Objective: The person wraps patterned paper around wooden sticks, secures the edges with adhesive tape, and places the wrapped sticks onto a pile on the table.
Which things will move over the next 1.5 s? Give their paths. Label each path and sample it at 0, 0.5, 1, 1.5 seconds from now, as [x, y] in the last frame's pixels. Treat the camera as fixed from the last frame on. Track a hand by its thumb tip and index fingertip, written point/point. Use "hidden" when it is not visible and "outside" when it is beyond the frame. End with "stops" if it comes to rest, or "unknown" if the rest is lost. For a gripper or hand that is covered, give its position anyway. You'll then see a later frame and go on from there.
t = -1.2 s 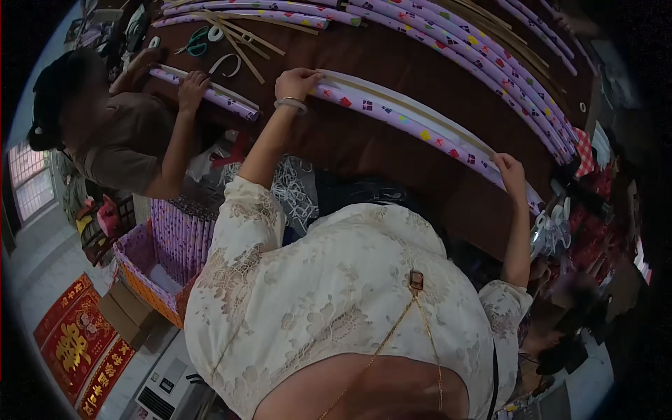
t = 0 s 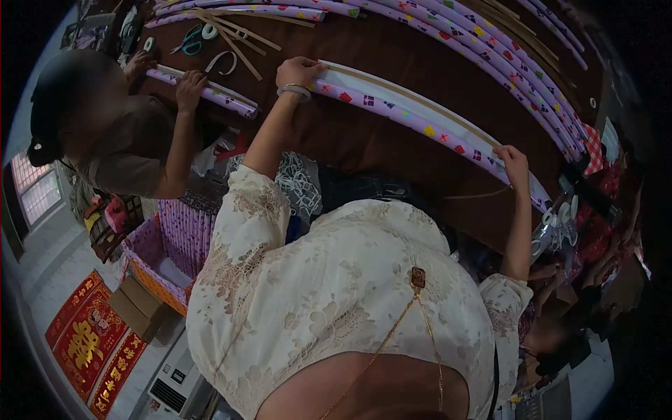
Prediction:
long thin wooden stick: [414, 97] [418, 99] [442, 112] [441, 110]
purple patterned paper roll: [416, 120] [418, 122] [433, 130] [434, 129]
right hand: [501, 149]/[496, 150] [501, 150]/[499, 151] [526, 174]/[525, 175] [522, 167]/[524, 172]

